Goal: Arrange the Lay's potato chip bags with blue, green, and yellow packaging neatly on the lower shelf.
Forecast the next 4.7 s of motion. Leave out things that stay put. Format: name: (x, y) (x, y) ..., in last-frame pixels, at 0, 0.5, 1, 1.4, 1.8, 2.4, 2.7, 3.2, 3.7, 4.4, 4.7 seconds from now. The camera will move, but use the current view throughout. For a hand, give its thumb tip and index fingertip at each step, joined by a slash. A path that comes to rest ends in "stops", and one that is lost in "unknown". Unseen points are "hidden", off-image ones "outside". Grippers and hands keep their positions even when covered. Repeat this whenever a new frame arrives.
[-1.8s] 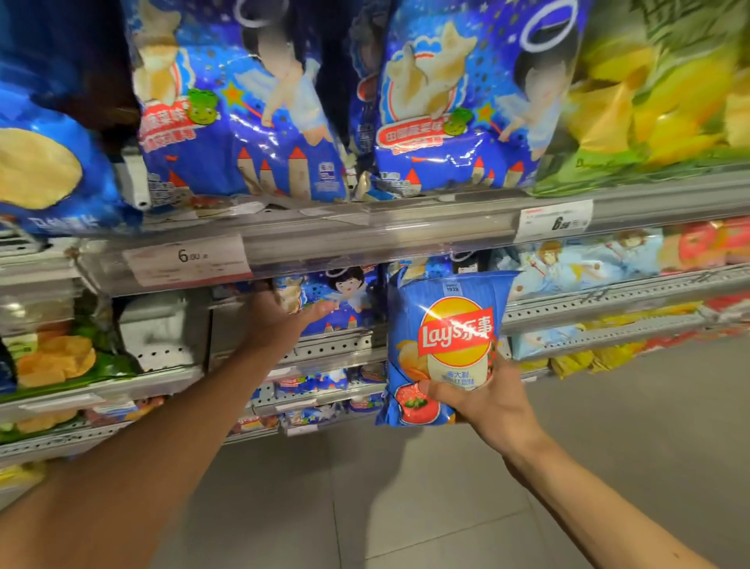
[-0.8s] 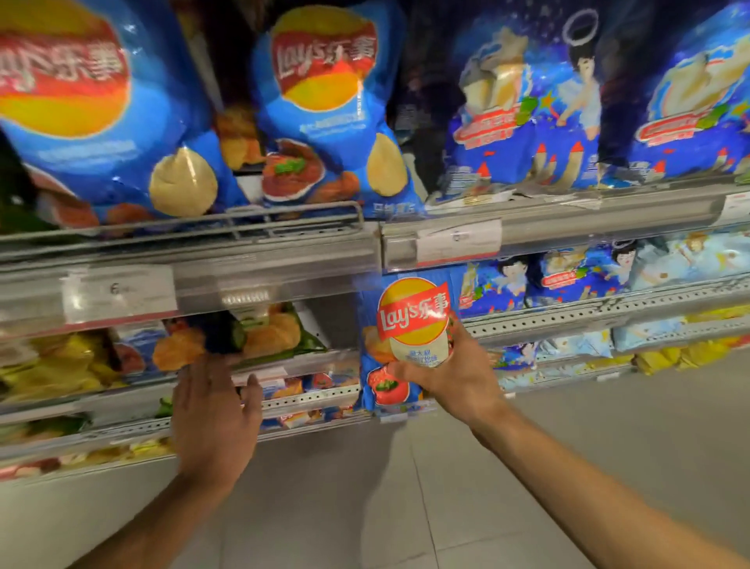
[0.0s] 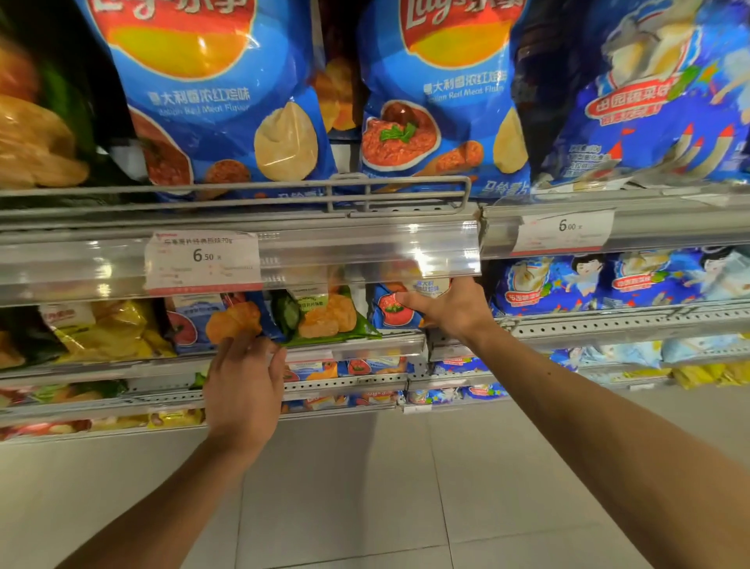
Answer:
blue Lay's chip bag: (217, 319) (217, 319) (217, 319) (223, 314) (211, 313) (259, 312) (288, 306) (318, 302) (253, 316) stops
green Lay's cucumber chip bag: (325, 313) (325, 313) (325, 313) (310, 306) (306, 308) (389, 334) (425, 345) (432, 369) (306, 368) (196, 324) (198, 314)
left hand: (277, 351)/(269, 361) (280, 366)/(271, 356) (207, 334)/(178, 320) (224, 308)/(202, 305) (212, 305)/(188, 318) (259, 309)/(243, 305) (293, 300)/(272, 306) (330, 303)/(303, 304) (215, 332)/(205, 330) (94, 410)/(87, 370) (78, 389)/(86, 375)
right hand: (396, 295)/(424, 295) (417, 322)/(445, 289) (319, 319)/(349, 293) (283, 311)/(315, 291) (286, 310)/(320, 289) (362, 361)/(404, 331) (395, 383)/(432, 354) (407, 411)/(441, 378) (283, 415)/(324, 376) (190, 323)/(237, 298) (202, 303)/(232, 302)

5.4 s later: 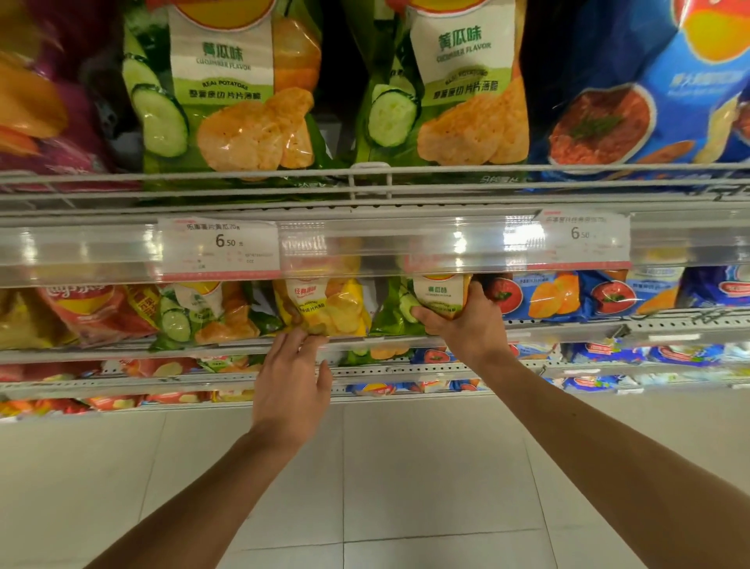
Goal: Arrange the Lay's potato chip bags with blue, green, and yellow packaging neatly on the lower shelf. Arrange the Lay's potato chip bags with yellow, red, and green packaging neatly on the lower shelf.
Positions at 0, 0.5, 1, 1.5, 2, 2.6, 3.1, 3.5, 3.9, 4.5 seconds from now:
green Lay's cucumber chip bag: (209, 311) (209, 311) (214, 307) (197, 305) (248, 305) (333, 295) (312, 303) stops
yellow Lay's chip bag: (322, 303) (322, 303) (316, 307) (299, 309) (383, 324) (468, 334) (365, 348) (213, 332) (217, 290) (214, 293)
left hand: (322, 367)/(321, 344) (201, 377)/(182, 357) (229, 313)/(193, 278) (201, 305)/(188, 293) (252, 296)/(225, 279) (346, 300)/(324, 281) (262, 353)/(253, 330) (92, 402)/(96, 353) (106, 406)/(101, 358) (100, 391)/(99, 351)
right hand: (414, 310)/(447, 292) (375, 333)/(398, 301) (287, 312)/(326, 280) (275, 305)/(312, 284) (351, 343)/(404, 314) (434, 365)/(481, 333) (319, 394)/(377, 356) (174, 368)/(233, 337) (189, 314)/(244, 288) (177, 327)/(253, 288)

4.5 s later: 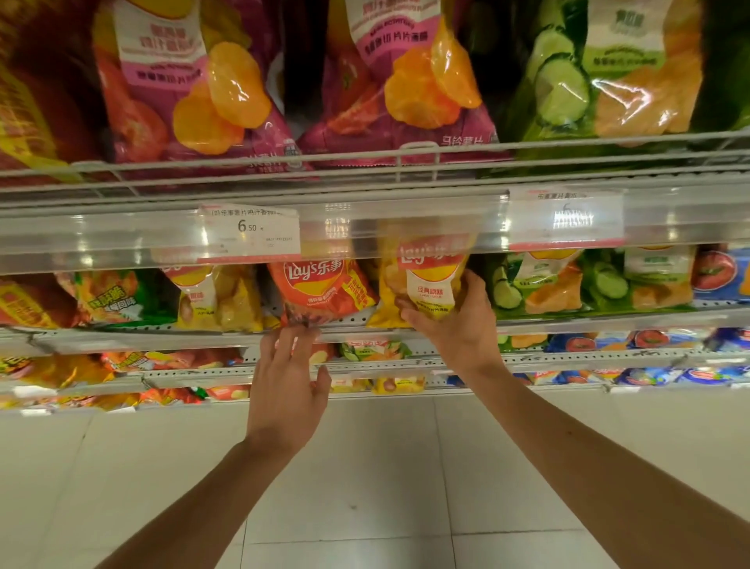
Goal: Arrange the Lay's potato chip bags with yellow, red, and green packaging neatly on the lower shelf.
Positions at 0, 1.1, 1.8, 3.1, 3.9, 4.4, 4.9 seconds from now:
yellow Lay's chip bag: (424, 276) (413, 290) stops
yellow Lay's chip bag: (217, 296) (212, 285) (202, 286) (330, 286) (347, 297) stops
red Lay's barbecue chip bag: (320, 285) (313, 288) (298, 291) (422, 338) (186, 303) (198, 292) (137, 298)
left hand: (322, 371)/(315, 333) (233, 311)/(202, 274) (205, 296)/(194, 271) (347, 324)/(306, 281) (122, 382)/(108, 331) (125, 376)/(111, 325) (86, 368)/(69, 339)
right hand: (398, 308)/(451, 272) (280, 308)/(339, 259) (265, 294)/(334, 262) (375, 369)/(463, 342) (158, 312)/(246, 289) (180, 296)/(255, 273) (181, 344)/(240, 303)

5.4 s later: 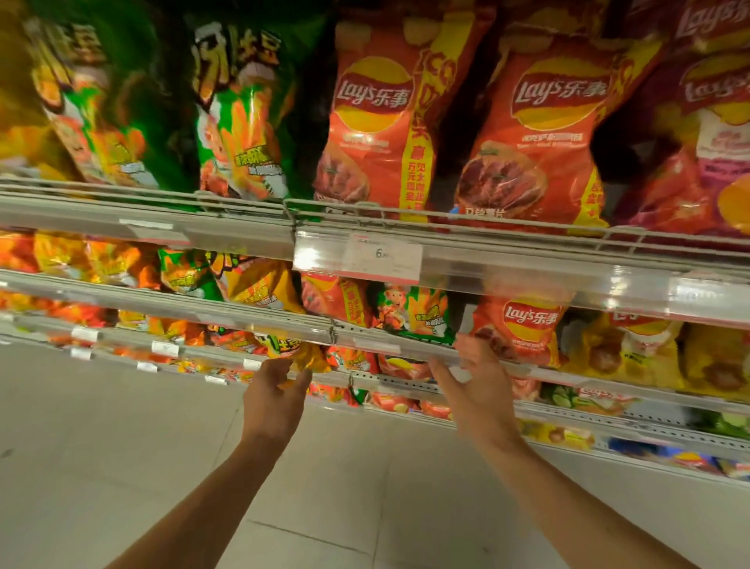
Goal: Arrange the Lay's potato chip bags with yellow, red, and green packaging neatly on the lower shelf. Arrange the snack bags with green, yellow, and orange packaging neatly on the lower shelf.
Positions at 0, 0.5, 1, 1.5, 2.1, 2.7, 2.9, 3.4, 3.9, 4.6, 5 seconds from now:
red Lay's barbecue chip bag: (337, 299) (337, 299) (337, 299) (339, 298) (335, 295) (393, 302) (416, 302) (418, 305) (419, 309) stops
green Orion potato stick bag: (414, 312) (407, 310) (407, 314) (409, 314) (412, 324) (494, 383) (540, 383) (548, 380) (390, 345) (302, 299) (315, 285)
left hand: (307, 368)/(293, 363) (265, 317)/(244, 306) (324, 304)/(303, 277) (350, 298)/(339, 278) (343, 287)/(328, 292) (412, 294)/(378, 275) (438, 298)/(401, 284) (441, 317)/(409, 295) (336, 331)/(334, 318) (222, 331)/(217, 306) (219, 340)/(214, 311)
right hand: (428, 360)/(449, 337) (390, 311)/(432, 294) (395, 306)/(440, 297) (401, 311)/(444, 298) (397, 331)/(440, 312) (460, 435)/(503, 409) (497, 429)/(544, 413) (503, 426)/(554, 404) (360, 387)/(406, 363) (296, 315)/(338, 302) (323, 284)/(338, 295)

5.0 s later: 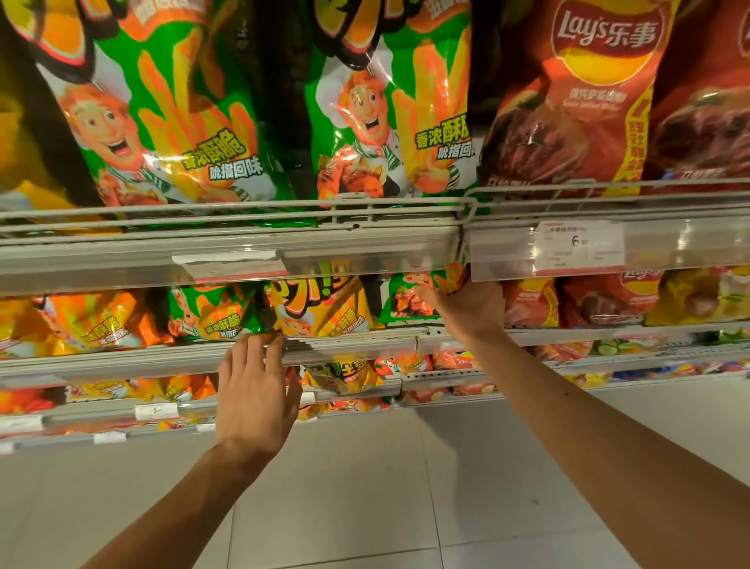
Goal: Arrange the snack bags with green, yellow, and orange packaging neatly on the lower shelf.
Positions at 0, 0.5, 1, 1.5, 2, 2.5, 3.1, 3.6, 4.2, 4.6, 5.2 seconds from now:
green Orion potato stick bag: (214, 310) (214, 310) (214, 310) (214, 310) (216, 309) (205, 309) (217, 309) (294, 299) (306, 300) (313, 301) (313, 301)
yellow Orion potato stick bag: (319, 305) (319, 305) (319, 305) (319, 305) (307, 301) (294, 302) (336, 334) (411, 390) (369, 396) (216, 403) (159, 322)
left hand: (290, 387)/(271, 352) (304, 377)/(267, 330) (267, 393)/(240, 353) (207, 330)/(165, 298) (219, 312)/(187, 324) (207, 310)/(190, 302) (220, 304)/(199, 309) (318, 303)/(268, 279) (318, 346)/(287, 296) (106, 369)/(99, 355) (16, 404)/(50, 355)
right hand: (415, 290)/(439, 299) (393, 305)/(434, 277) (419, 340)/(456, 315) (296, 348)/(342, 293) (281, 321)/(319, 287) (261, 308)/(321, 266) (308, 364)/(345, 320) (373, 438)/(408, 384) (335, 450)/(365, 386) (169, 459)/(227, 389) (133, 319)/(194, 289)

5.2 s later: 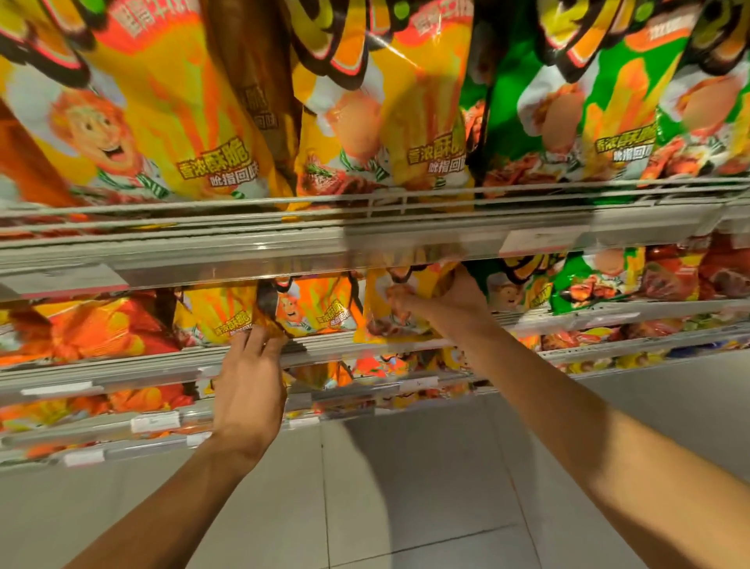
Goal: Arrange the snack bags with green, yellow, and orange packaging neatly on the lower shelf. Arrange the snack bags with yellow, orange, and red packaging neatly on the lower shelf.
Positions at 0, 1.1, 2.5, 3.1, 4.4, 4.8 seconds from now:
yellow Orion potato stick bag: (219, 313) (219, 313) (208, 313) (239, 311) (281, 305) hidden
orange Orion potato stick bag: (316, 305) (316, 305) (296, 298) (349, 317) (352, 358) (222, 362)
left hand: (261, 385)/(277, 339) (290, 383)/(281, 340) (216, 305)/(174, 315) (248, 303)/(204, 314) (278, 335)/(266, 330) (91, 405)/(77, 375)
right hand: (388, 298)/(418, 272) (395, 322)/(434, 283) (257, 290)/(318, 271) (316, 340)/(372, 290) (310, 403)/(371, 344) (161, 409)/(243, 346)

